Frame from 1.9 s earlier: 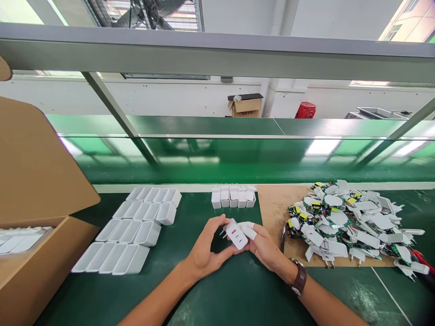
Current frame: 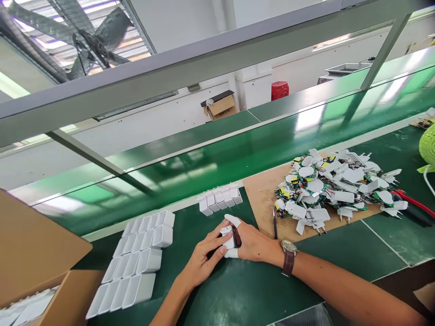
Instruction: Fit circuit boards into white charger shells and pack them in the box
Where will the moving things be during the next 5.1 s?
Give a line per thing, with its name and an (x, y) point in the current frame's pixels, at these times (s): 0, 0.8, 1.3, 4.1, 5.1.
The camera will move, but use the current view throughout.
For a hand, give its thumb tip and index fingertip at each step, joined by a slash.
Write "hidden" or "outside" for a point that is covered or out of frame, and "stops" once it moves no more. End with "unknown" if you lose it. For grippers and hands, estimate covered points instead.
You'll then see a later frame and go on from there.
white charger with plug cap: (228, 238) (194, 209) (203, 203) hidden hidden
group of three white chargers: (228, 198) (228, 198) (228, 198) (228, 198) (224, 206)
left hand: (224, 248)/(233, 236) (200, 212)/(192, 208) (213, 210)/(210, 193) outside (226, 218)/(228, 198)
right hand: (224, 256)/(222, 215) (235, 252)/(224, 220) (236, 251)/(226, 222) (235, 245)/(225, 233) (234, 250)/(229, 244)

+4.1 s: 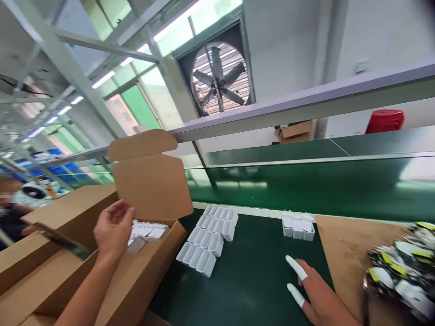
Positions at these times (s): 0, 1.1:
group of three white chargers: (298, 226) (291, 236)
left hand: (136, 201)/(127, 198) (294, 250)/(297, 229)
right hand: (297, 289)/(287, 267) (296, 295)/(290, 283)

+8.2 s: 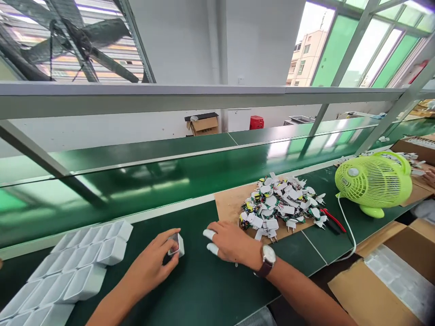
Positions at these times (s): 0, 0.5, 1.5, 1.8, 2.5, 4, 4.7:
white charger shell: (177, 244) (181, 236) (171, 236) (171, 234) (173, 241) (178, 239) (182, 237)
circuit board with white plug cap: hidden hidden (201, 230) (198, 230) (193, 222) (185, 232) (185, 237)
left hand: (177, 252)/(173, 256) (185, 243)/(186, 239) (175, 242)/(174, 226) (176, 243)/(170, 219) (182, 251)/(176, 224) (182, 242)/(184, 224) (184, 245)/(187, 224)
right hand: (211, 247)/(210, 238) (249, 217)/(245, 219) (205, 237)/(198, 219) (206, 236)/(195, 223) (204, 229)/(193, 213) (197, 240)/(184, 220) (191, 241)/(182, 226)

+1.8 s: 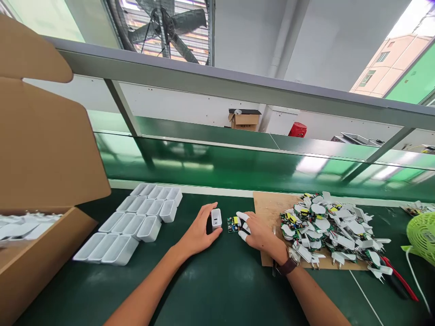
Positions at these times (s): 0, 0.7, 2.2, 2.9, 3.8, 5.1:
white charger shell: (216, 218) (216, 224) (222, 225) (230, 226) (229, 226) (233, 225)
circuit board with white plug cap: (237, 224) (242, 216) (235, 224) (231, 227) hidden hidden
left hand: (218, 228)/(218, 204) (222, 238)/(220, 210) (224, 230)/(229, 214) (228, 233)/(232, 215) (227, 232)/(219, 202) (233, 239)/(224, 208)
right hand: (243, 232)/(235, 216) (248, 226)/(246, 208) (242, 235)/(239, 213) (238, 234)/(234, 217) (235, 233)/(226, 223) (236, 225)/(230, 221)

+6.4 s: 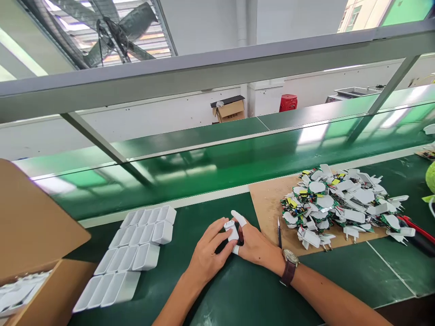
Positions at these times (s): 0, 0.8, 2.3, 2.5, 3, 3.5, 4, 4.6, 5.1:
white charger shell: (231, 232) (247, 199) stops
white charger shell: (162, 232) (162, 232) (217, 230) (217, 228) (217, 229) (217, 237) (217, 236) stops
left hand: (231, 241)/(234, 234) (246, 206)/(245, 197) (220, 243)/(220, 241) (221, 242)/(220, 241) (220, 241)/(219, 237) (227, 246)/(230, 245) (228, 248)/(232, 251) (271, 253)/(274, 236) (299, 217)/(298, 205)
right hand: (234, 245)/(229, 211) (231, 244)/(235, 240) (289, 208)/(281, 197) (305, 199)/(296, 184) (297, 228)/(282, 217) (307, 241)/(290, 229) (312, 208)/(303, 204) (317, 210)/(309, 206) (321, 213)/(317, 208)

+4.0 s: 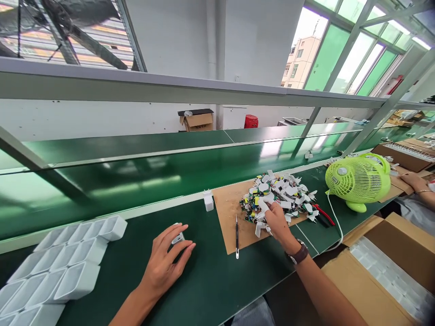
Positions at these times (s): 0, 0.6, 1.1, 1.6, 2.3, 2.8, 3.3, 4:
circuit board with white plug cap: (262, 208) (263, 209) (262, 206) (264, 205) (264, 204) (211, 217) (194, 223) (195, 227)
left hand: (188, 244)/(192, 244) (226, 240)/(230, 225) (251, 210)/(251, 201) (254, 205)/(253, 204) (251, 206)/(248, 200) (212, 224)/(208, 205) (187, 219)/(188, 216) (191, 222)/(189, 223)
right hand: (258, 201)/(254, 200) (262, 202)/(258, 201) (264, 204)/(263, 202) (271, 203)/(268, 199) (270, 201)/(264, 197) (216, 237)/(219, 206) (198, 230)/(188, 213) (201, 234)/(192, 215)

